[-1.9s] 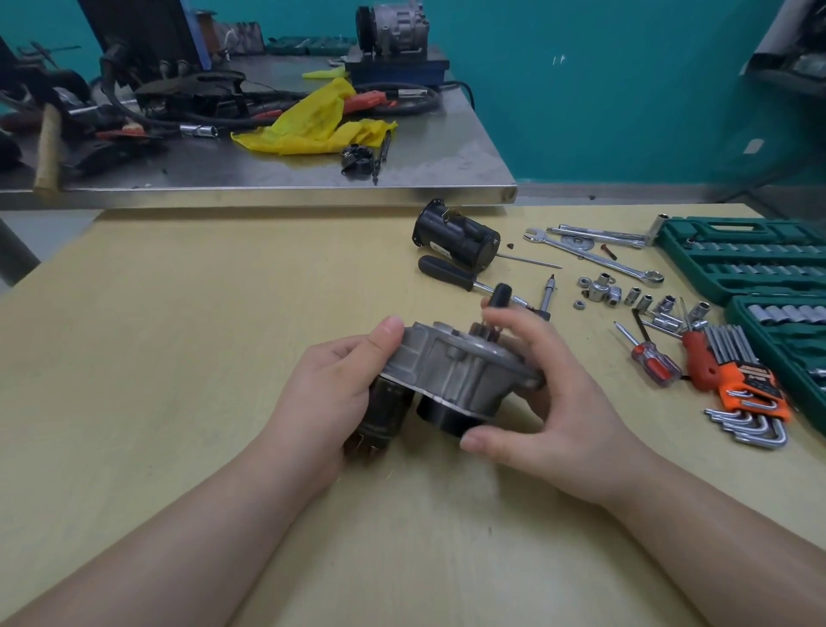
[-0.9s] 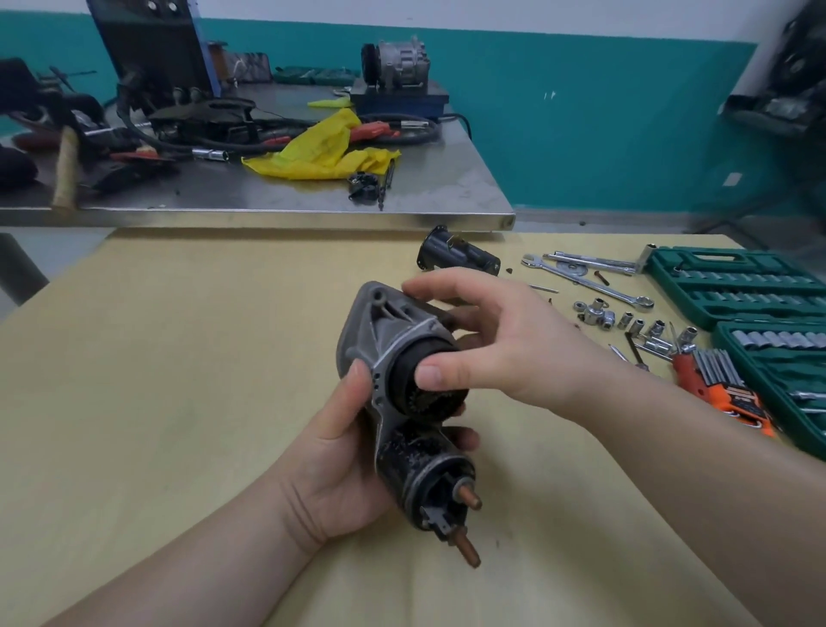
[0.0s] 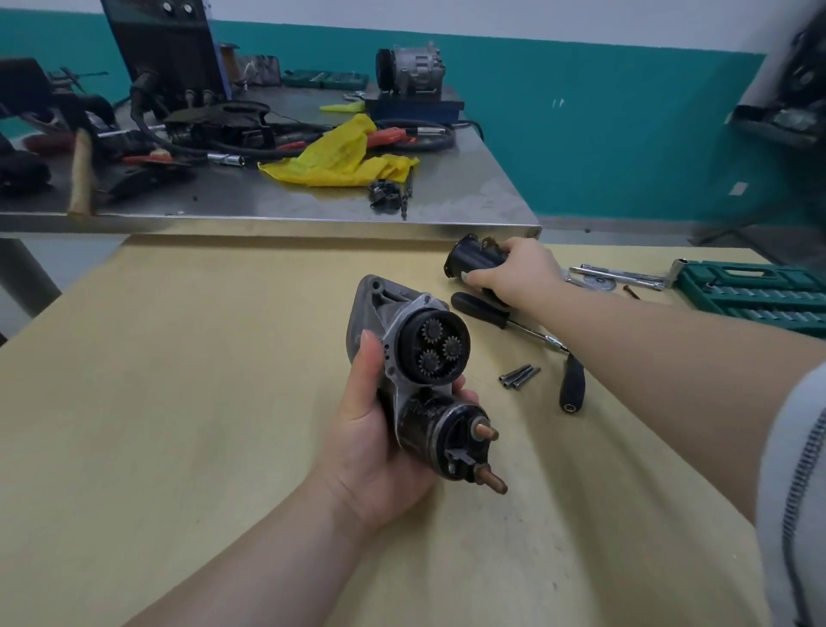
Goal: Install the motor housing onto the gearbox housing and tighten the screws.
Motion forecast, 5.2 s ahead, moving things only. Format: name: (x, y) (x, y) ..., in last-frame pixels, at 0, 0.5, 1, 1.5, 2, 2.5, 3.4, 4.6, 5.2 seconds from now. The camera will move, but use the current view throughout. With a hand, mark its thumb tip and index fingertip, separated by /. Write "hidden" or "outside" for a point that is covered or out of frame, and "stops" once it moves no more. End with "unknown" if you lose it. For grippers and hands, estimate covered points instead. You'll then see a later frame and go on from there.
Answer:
grey gearbox housing with solenoid: (410, 370) (409, 374) (425, 388) (428, 387) (429, 377) (437, 373) (431, 376) (440, 383) (435, 398)
black cylindrical motor housing: (475, 264) (545, 308) (601, 410) (562, 401) (541, 380) (540, 391) (558, 386) (579, 396) (575, 393)
left hand: (388, 342)/(457, 356) (397, 345)/(450, 351) (420, 373)/(460, 361) (427, 358)/(463, 350) (431, 347)/(461, 340) (455, 365)/(466, 349) (460, 367)/(470, 350) (466, 378)/(473, 353) (403, 344)/(478, 363)
right hand: (462, 271)/(488, 254) (571, 282)/(535, 298) (633, 374)/(539, 387) (622, 372)/(538, 366) (587, 394)/(560, 335) (582, 382)/(581, 332) (592, 399)/(584, 351) (611, 413)/(603, 359) (622, 395)/(580, 365)

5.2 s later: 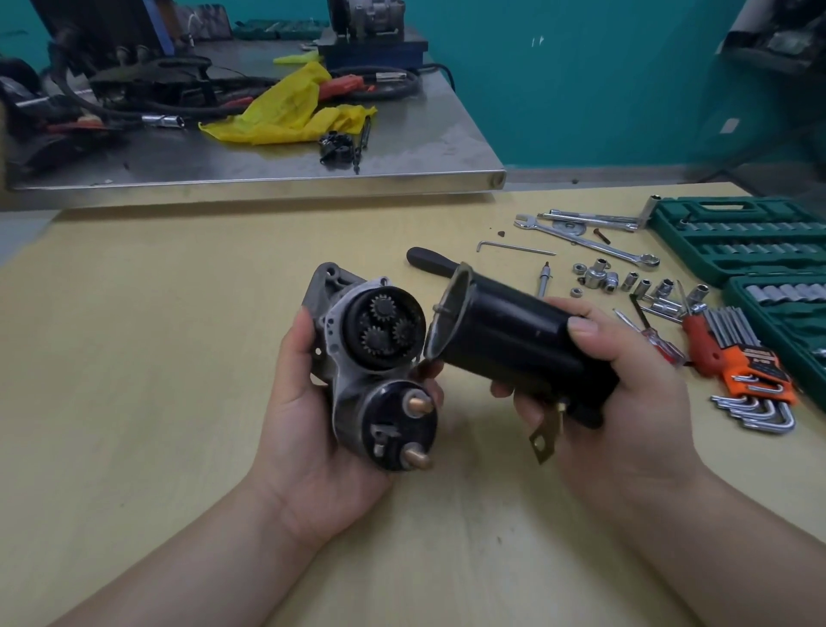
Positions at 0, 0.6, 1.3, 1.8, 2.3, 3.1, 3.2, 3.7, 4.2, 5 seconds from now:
grey gearbox housing with solenoid: (368, 359) (364, 356) (376, 351) (368, 349) (373, 343) (376, 342) (376, 342) (375, 341) (375, 341) (356, 316)
black cylindrical motor housing: (519, 343) (515, 348) (503, 364) (491, 363) (490, 363) (493, 367) (493, 367) (495, 368) (495, 360) (466, 380)
left hand: (324, 302)/(417, 318) (343, 311)/(403, 303) (378, 320)/(421, 316) (372, 316)/(415, 310) (381, 320)/(427, 318) (418, 365)/(426, 336) (415, 361)/(426, 335) (418, 360)/(432, 338) (416, 377)/(438, 341) (373, 334)/(446, 338)
right hand: (560, 340)/(523, 311) (542, 360)/(540, 304) (532, 376)/(526, 321) (503, 385)/(515, 331) (489, 400)/(509, 327) (518, 359)/(513, 323) (517, 364)/(514, 327) (518, 366)/(518, 327) (556, 384)/(531, 310) (543, 381)/(484, 310)

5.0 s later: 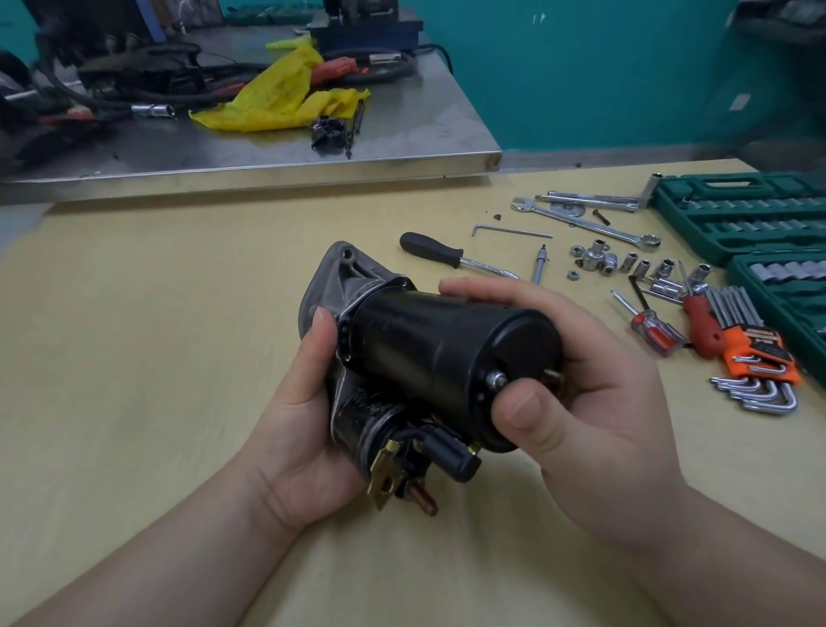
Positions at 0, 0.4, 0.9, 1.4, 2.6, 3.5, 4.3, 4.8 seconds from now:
grey gearbox housing with solenoid: (339, 300) (341, 291) (320, 286) (302, 263) (401, 320) (394, 316) (399, 316) (400, 317)
black cylindrical motor housing: (445, 362) (447, 354) (445, 351) (420, 364) (411, 414) (412, 419) stops
left hand: (354, 318)/(435, 322) (354, 308)/(436, 326) (342, 310)/(419, 315) (335, 347)/(349, 281) (395, 398)/(343, 298) (378, 393)/(340, 296) (387, 401)/(346, 297) (390, 397)/(346, 296)
right hand: (519, 359)/(468, 290) (503, 357)/(458, 283) (527, 405)/(474, 295) (442, 441)/(435, 306) (395, 433)/(400, 344) (481, 311)/(480, 312) (482, 302)/(478, 303) (519, 232)/(512, 195)

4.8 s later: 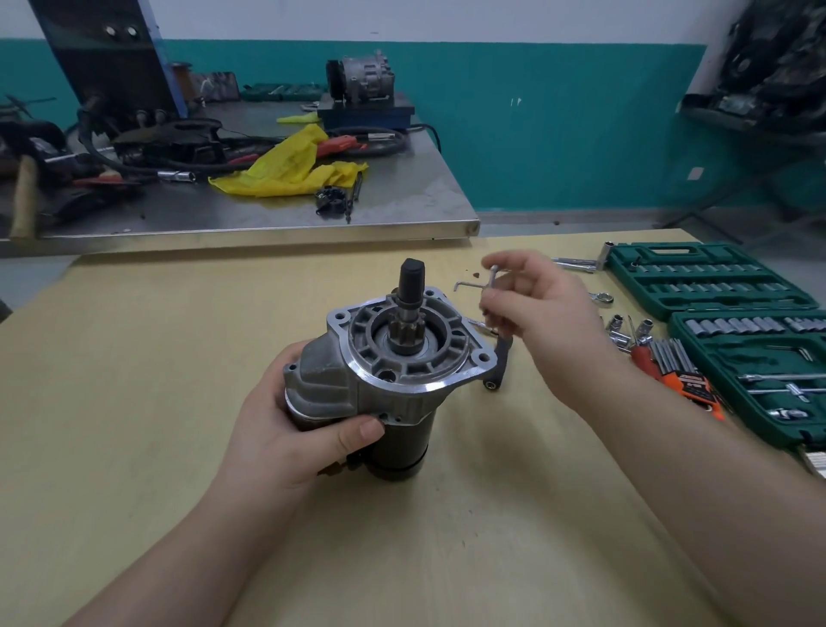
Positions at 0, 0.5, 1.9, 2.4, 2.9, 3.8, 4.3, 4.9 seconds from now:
grey gearbox housing with solenoid: (390, 361) (377, 360) (383, 363) (390, 360) (383, 360) (385, 361) (385, 367) (372, 379)
black-handled hex bit screwdriver: (475, 324) (475, 324) (475, 324) (475, 324) (469, 313) (476, 161) (504, 63) (418, 197)
socket-head screw: (490, 287) (415, 328) (386, 375) stops
left hand: (381, 424)/(347, 343) (380, 430)/(348, 351) (380, 424)/(346, 355) (385, 422)/(345, 342) (379, 425)/(344, 346) (381, 418)/(343, 344) (378, 418)/(339, 351) (383, 407)/(337, 322)
right hand: (486, 294)/(480, 265) (428, 314)/(434, 287) (476, 312)/(455, 320) (522, 313)/(509, 307) (467, 324)/(480, 327) (450, 237)/(430, 203) (454, 180)/(435, 161) (378, 281)/(360, 155)

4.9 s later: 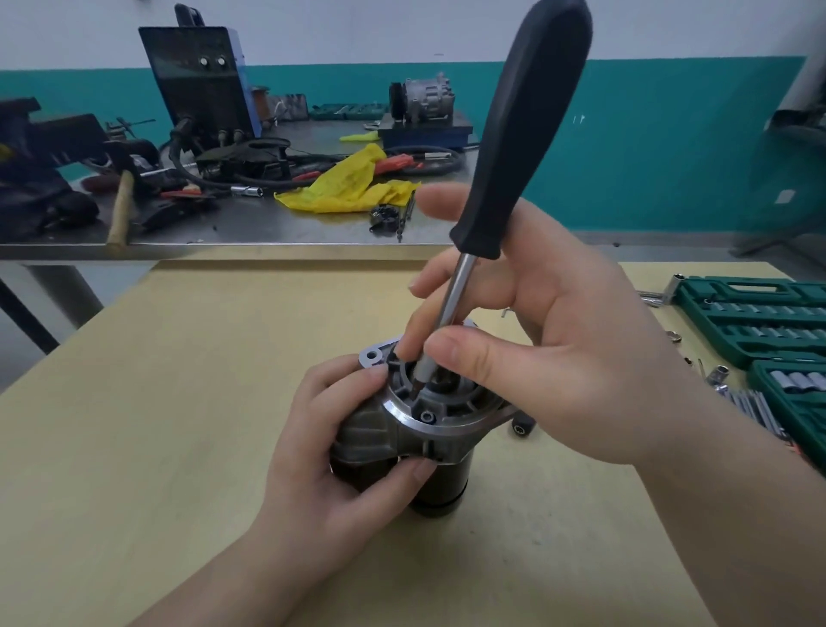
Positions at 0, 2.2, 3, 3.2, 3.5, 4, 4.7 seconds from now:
grey gearbox housing with solenoid: (413, 416) (440, 398) (452, 353) (476, 355) (473, 358) (490, 355) (495, 354)
black cylindrical motor housing: (441, 487) (453, 490) (473, 440) (480, 437) (477, 434) (480, 432) (487, 433)
black-handled hex bit screwdriver: (475, 246) (493, 295) (498, 229) (538, 224) (556, 234) (581, 233) (580, 236)
socket-head screw: (427, 416) (465, 424) (481, 352) (511, 348) (515, 348) (529, 350) (530, 351)
left hand: (421, 446)/(382, 355) (433, 447)/(411, 362) (464, 417)/(421, 322) (476, 405)/(450, 313) (463, 407)/(434, 318) (450, 384)/(426, 320) (473, 395)/(430, 321)
right hand: (426, 324)/(418, 197) (500, 138)/(459, 74) (530, 96)/(492, 13) (553, 115)/(541, 13) (575, 109)/(583, 33) (595, 116)/(627, 42) (654, 112)/(634, 45)

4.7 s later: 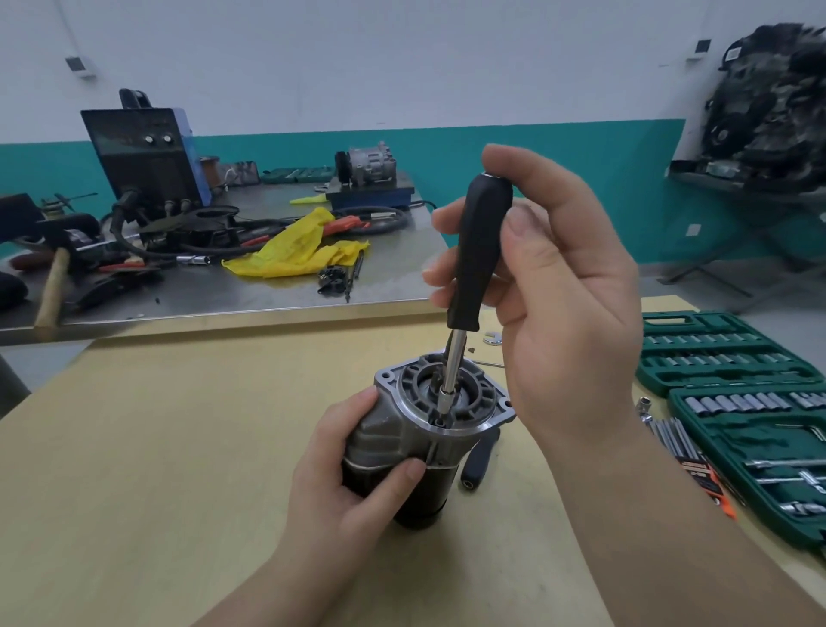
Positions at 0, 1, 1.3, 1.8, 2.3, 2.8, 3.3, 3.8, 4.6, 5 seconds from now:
left hand: (409, 461)/(365, 389) (411, 470)/(372, 394) (410, 467)/(369, 393) (407, 459)/(363, 387) (428, 478)/(369, 387) (426, 470)/(367, 387) (429, 472)/(371, 387) (419, 462)/(367, 386) (429, 486)/(383, 401) (431, 487)/(380, 400)
right hand: (511, 218)/(484, 171) (505, 218)/(507, 179) (515, 218)/(508, 180) (507, 211)/(507, 177) (481, 218)/(510, 176) (492, 214)/(514, 170) (493, 220)/(511, 177) (494, 225)/(505, 171) (504, 216)/(493, 174) (462, 232)/(496, 166)

